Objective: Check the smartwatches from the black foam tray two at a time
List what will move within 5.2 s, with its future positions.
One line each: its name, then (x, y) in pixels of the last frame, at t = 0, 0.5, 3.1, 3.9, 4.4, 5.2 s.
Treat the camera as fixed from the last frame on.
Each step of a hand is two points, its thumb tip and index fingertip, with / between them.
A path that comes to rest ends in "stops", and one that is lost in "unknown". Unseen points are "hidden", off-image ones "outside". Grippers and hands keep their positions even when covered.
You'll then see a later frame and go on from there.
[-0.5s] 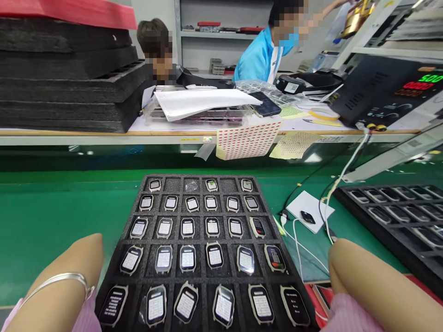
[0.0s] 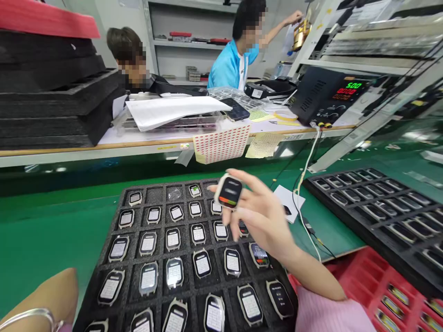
silver smartwatch: (229, 192) (204, 202) (195, 211) (193, 212) stops
right hand: (229, 207)/(225, 172) (209, 211)/(204, 187) (204, 217)/(198, 194) (203, 218)/(196, 194) (204, 212)/(197, 201) (199, 223)/(194, 200)

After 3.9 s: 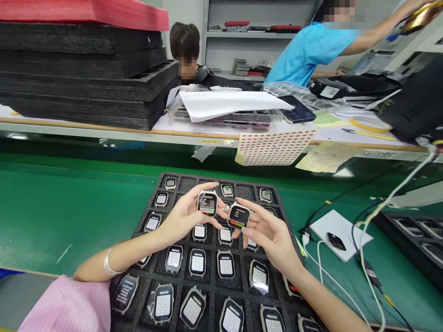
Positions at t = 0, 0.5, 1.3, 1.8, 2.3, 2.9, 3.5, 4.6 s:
silver smartwatch: (207, 203) (209, 205) (207, 204) (196, 193) (187, 183) stops
silver smartwatch: (239, 217) (243, 221) (238, 220) (243, 191) (241, 191) (234, 189) stops
silver smartwatch: (170, 184) (170, 184) (170, 184) (170, 184) (169, 182) (167, 181) (189, 182) (207, 203)
silver smartwatch: (161, 198) (161, 198) (161, 198) (161, 198) (161, 198) (160, 197) (157, 192) (177, 190)
left hand: (215, 213)/(220, 184) (222, 218)/(221, 187) (221, 216)/(219, 184) (205, 203)/(202, 176) (193, 190)/(194, 175) (159, 202)/(162, 194) (159, 202)/(160, 185) (183, 186)/(189, 181)
right hand: (243, 226)/(238, 198) (246, 219)/(238, 205) (237, 228)/(233, 203) (241, 198)/(241, 184) (240, 194)/(239, 186) (170, 186)/(170, 180) (189, 191)/(189, 173) (213, 197)/(208, 193)

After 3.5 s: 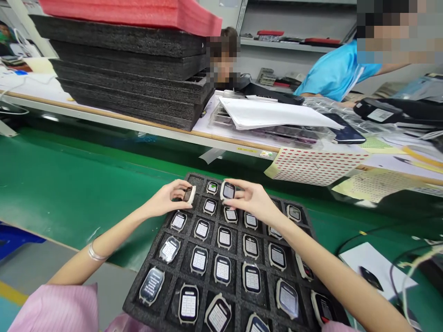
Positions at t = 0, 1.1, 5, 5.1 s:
silver smartwatch: (228, 191) (258, 214) (255, 227) (254, 225)
silver smartwatch: (190, 195) (223, 197) hidden (215, 212)
left hand: (192, 205)/(193, 188) (230, 196)/(233, 191) unknown
right hand: (225, 200)/(223, 180) (256, 211)/(247, 206) (255, 227)/(245, 207) (256, 226)/(245, 206)

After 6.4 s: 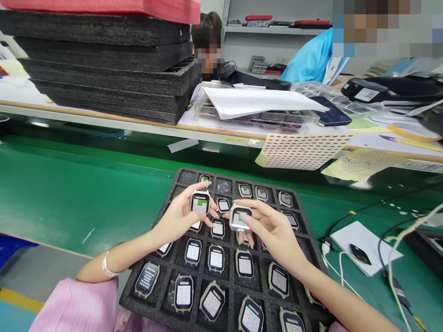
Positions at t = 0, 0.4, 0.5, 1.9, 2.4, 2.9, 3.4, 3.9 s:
silver smartwatch: (240, 218) (235, 218) (235, 218) (188, 176) stops
silver smartwatch: (200, 203) (198, 199) (198, 200) hidden hidden (182, 194) stops
silver smartwatch: (202, 198) (202, 198) (202, 198) (202, 198) (205, 189) (213, 183) (222, 197) (219, 197)
silver smartwatch: (223, 204) (223, 204) (223, 204) (223, 203) (229, 203) (238, 204) (250, 205) (249, 208)
left hand: (213, 208)/(212, 182) (210, 206)/(210, 180) (211, 212)/(208, 179) (196, 203)/(199, 192) (207, 200)/(206, 185) (217, 192)/(221, 173) (226, 207)/(230, 185) (224, 197)/(228, 183)
right hand: (242, 215)/(234, 202) (236, 227)/(230, 201) (234, 227)/(229, 200) (227, 208)/(222, 197) unknown

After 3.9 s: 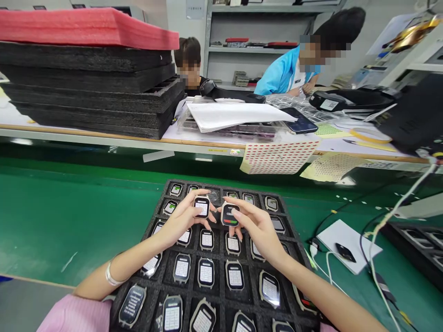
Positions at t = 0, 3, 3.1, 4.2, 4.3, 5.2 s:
silver smartwatch: (201, 207) hidden (176, 231) (202, 219) (202, 219) (199, 217)
silver smartwatch: (230, 215) (243, 219) (242, 219) (236, 225) (236, 225) (231, 230)
right hand: (232, 210)/(224, 199) (242, 226)/(239, 199) (242, 226)/(238, 199) (235, 233)/(231, 204) (237, 234)/(231, 204) (230, 240)/(225, 212)

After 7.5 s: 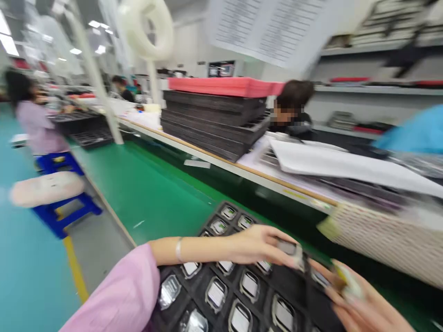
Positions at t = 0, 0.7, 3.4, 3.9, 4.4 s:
silver smartwatch: (289, 251) (289, 275) hidden hidden (282, 255)
silver smartwatch: (347, 280) (336, 319) hidden outside (338, 322)
left hand: (299, 268)/(299, 246) (301, 286)/(305, 272) unknown
right hand: (313, 264)/(310, 249) (342, 311)/(328, 294) unknown

